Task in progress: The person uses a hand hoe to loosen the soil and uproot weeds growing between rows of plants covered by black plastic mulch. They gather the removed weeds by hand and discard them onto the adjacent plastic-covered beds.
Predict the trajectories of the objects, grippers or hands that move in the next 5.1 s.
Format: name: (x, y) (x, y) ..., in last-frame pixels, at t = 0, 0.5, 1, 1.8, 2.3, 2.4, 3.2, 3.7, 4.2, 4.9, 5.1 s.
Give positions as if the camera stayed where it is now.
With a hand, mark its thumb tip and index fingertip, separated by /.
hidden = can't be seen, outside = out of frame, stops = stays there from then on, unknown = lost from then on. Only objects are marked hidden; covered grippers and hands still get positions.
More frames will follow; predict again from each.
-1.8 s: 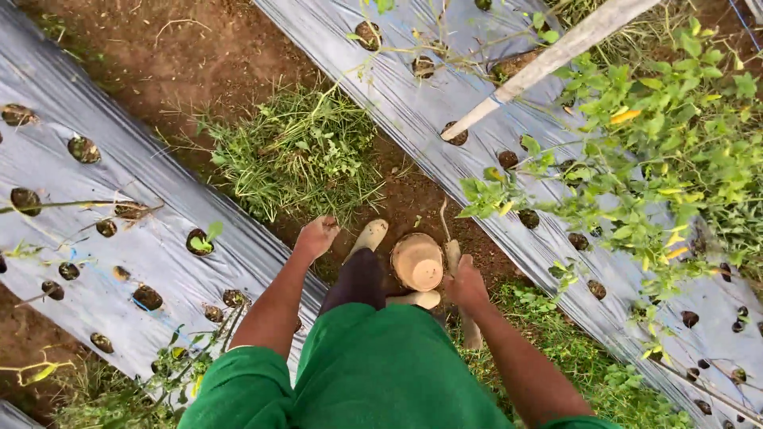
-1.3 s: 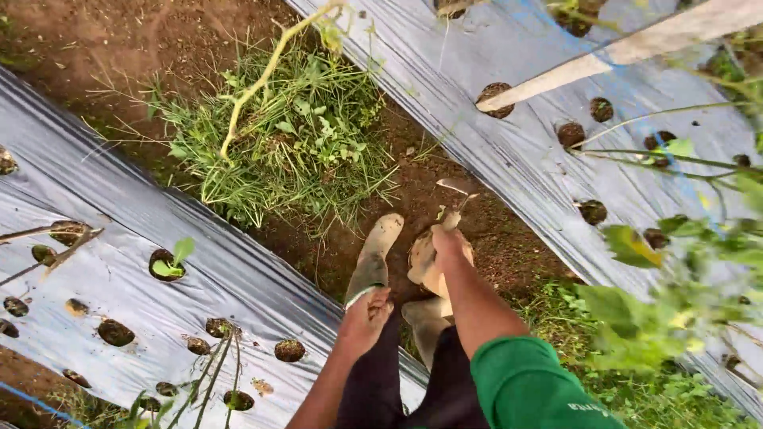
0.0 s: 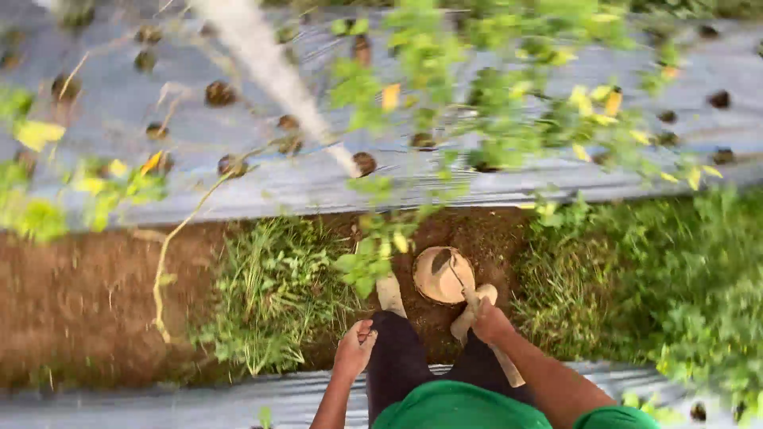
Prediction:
hand hoe with wooden handle: (475, 304) (573, 369) (597, 372) (601, 306) (568, 287) (555, 298) (530, 310) (541, 283) (553, 294) (572, 300) (568, 299)
bundle of uprooted weeds: (572, 280) (572, 280) (572, 280) (572, 280) (578, 275) (580, 280) (561, 284) (571, 275) (584, 282) (585, 271) (583, 265)
left hand: (376, 331)/(373, 323) (507, 298)/(506, 289) (603, 316)/(587, 304) (568, 267)/(555, 255) (576, 256)/(562, 241) (581, 252)/(566, 238) (572, 257)/(568, 240) (581, 262)/(590, 242) (563, 286)/(588, 276) (569, 276)/(585, 261) (567, 272)/(578, 250)
right hand: (472, 317)/(485, 296) (562, 369)/(567, 378) (590, 366)/(589, 376) (593, 303)/(595, 308) (564, 297)/(565, 296) (550, 308)/(552, 307) (530, 297)/(523, 313) (536, 276)/(533, 278) (548, 291)/(549, 298) (564, 294)/(566, 298) (562, 295)/(563, 299)

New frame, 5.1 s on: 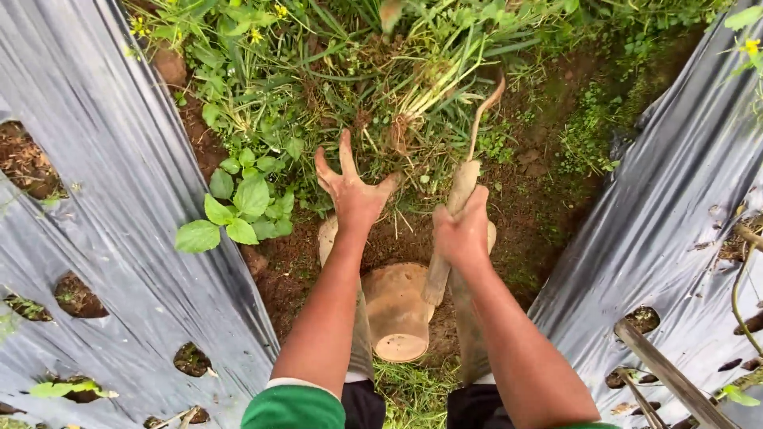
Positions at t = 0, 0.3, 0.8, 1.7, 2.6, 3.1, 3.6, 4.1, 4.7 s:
hand hoe with wooden handle: (463, 186) (508, 187) (457, 158) (457, 189) (522, 330) outside hidden hidden outside
bundle of uprooted weeds: (387, 107) (409, 112) (384, 111) (392, 130) (418, 198) (405, 396) hidden hidden outside
left hand: (399, 174)/(345, 129) (383, 152)/(322, 115) (370, 136)/(320, 122) (360, 147)/(340, 162) (444, 259)/(399, 256) (463, 421)/(478, 390) unknown
right hand: (448, 216)/(459, 198) (480, 201)/(489, 195) (448, 190)/(455, 170) (453, 226)/(460, 205) (513, 373)/(506, 329) outside unknown

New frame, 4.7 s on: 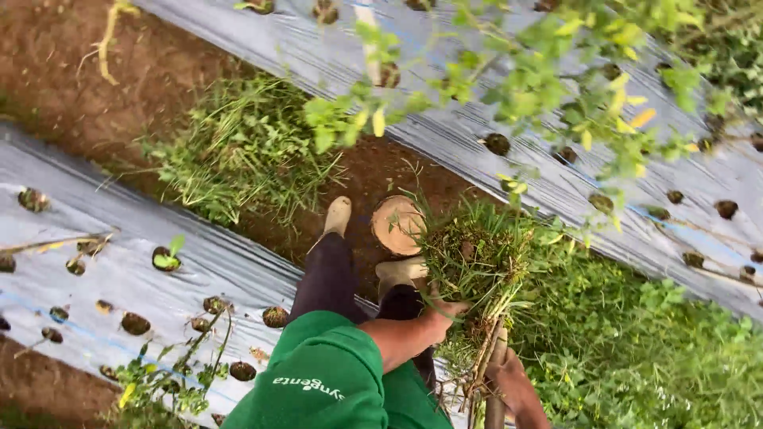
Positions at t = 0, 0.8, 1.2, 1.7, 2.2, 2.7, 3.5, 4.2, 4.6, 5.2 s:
hand hoe with wooden handle: (497, 352) (235, 191) (203, 167) (255, 184) (448, 306) (517, 401) (511, 395) (480, 338) (488, 342) (485, 350)
bundle of uprooted weeds: (477, 262) (175, 153) (252, 150) (252, 150) (252, 150) (252, 150) hidden hidden hidden hidden
left hand: (471, 302)/(432, 281) (184, 214)/(212, 208) (169, 203)/(167, 207) (183, 182)/(183, 178) (187, 189)/(178, 194) (352, 223)/(348, 212) (590, 322)/(590, 318) (438, 261)/(448, 250) (419, 257)/(422, 257) (468, 270)/(471, 269)
right hand: (486, 368)/(487, 355) (235, 214)/(245, 200) (218, 195)/(222, 178) (257, 210)/(274, 188) (433, 320)/(446, 321) (507, 391)/(502, 392) (503, 387)/(495, 391) (479, 326)/(474, 336) (483, 328)/(484, 340) (480, 336)/(478, 344)

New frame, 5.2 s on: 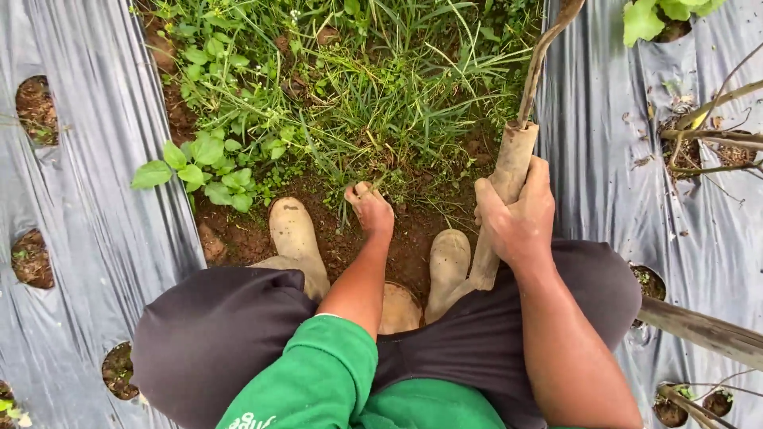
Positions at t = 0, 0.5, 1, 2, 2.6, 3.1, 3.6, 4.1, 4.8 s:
hand hoe with wooden handle: (516, 145) (490, 148) (487, 130) (470, 127) (510, 135) (548, 142) (550, 132) (545, 137) (536, 134)
left hand: (375, 191)/(370, 186) (408, 172)/(372, 143) (374, 166)/(360, 153) (301, 45)/outside (365, 185)/(377, 182) (417, 211)/(439, 201) (384, 178)/(389, 180) (390, 203)/(411, 191) (364, 194)/(366, 196)
right hand: (486, 182)/(511, 167) (469, 184)/(492, 170) (466, 166)/(484, 153) (449, 165)/(467, 155) (474, 161)/(489, 159) (508, 180)/(521, 172) (513, 168)/(524, 162) (508, 174)/(519, 171) (501, 172)/(513, 170)

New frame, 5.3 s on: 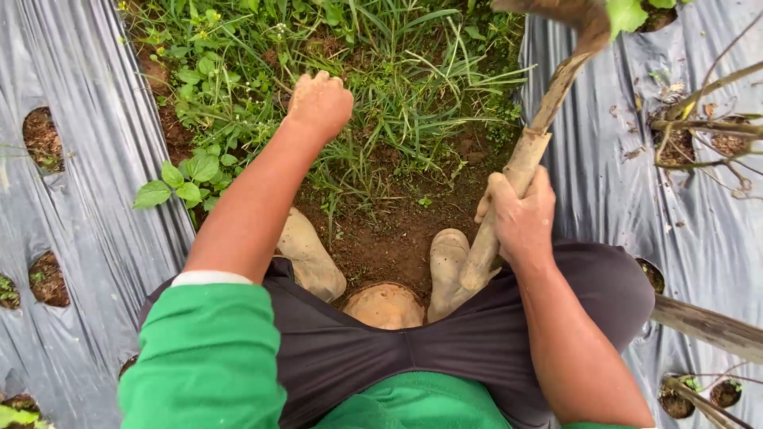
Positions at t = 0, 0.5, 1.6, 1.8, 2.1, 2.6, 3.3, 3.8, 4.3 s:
hand hoe with wooden handle: (528, 149) (455, 218) (415, 209) (389, 211) (401, 211) (413, 215) (393, 235) (399, 213) (409, 211)
left hand: (333, 109)/(335, 115) (288, 137)/(286, 153) (304, 170)/(310, 142) (302, 167)/(309, 141) (302, 163)/(309, 134) (300, 161)/(306, 128) (303, 165)/(311, 121) (304, 162)/(308, 126) (305, 165)/(308, 130)
right hand: (488, 181)/(501, 183) (438, 219)/(445, 222) (403, 215)/(408, 221) (383, 220)/(390, 224) (397, 224)/(407, 227) (403, 230)/(416, 229) (387, 245)/(394, 246) (392, 227)/(405, 223) (393, 228)/(401, 225)

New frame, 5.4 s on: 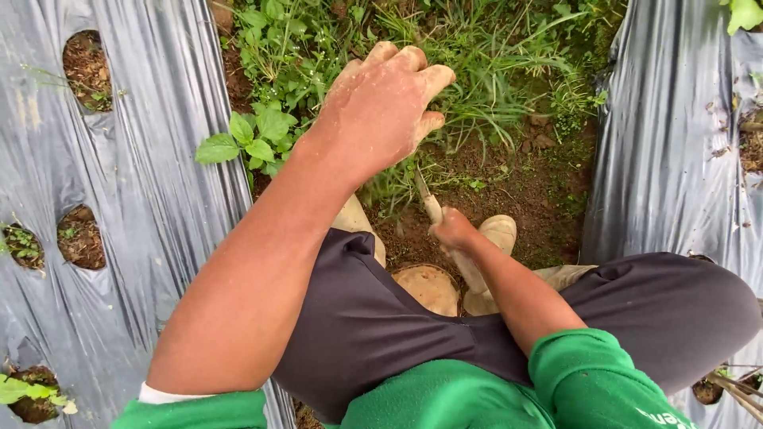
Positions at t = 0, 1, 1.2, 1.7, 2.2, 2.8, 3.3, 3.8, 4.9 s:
hand hoe with wooden handle: (434, 210) (449, 206) (481, 174) (456, 201) (478, 189) (457, 196) (457, 203) (454, 203) (476, 221)
left hand: (432, 120)/(442, 76) (429, 126)/(436, 82) (436, 128)/(444, 86) (438, 130)/(447, 87) (437, 130)/(444, 89) (437, 132)/(446, 90) (443, 134)/(457, 92) (451, 132)/(467, 88) (463, 136)/(479, 92)
right hand: (427, 229)/(434, 218) (445, 221)/(451, 214) (461, 204)/(467, 197) (452, 222)/(468, 202) (466, 212)/(473, 203) (459, 216)/(463, 209) (460, 226)/(462, 217) (463, 231)/(462, 221) (470, 247)/(478, 240)

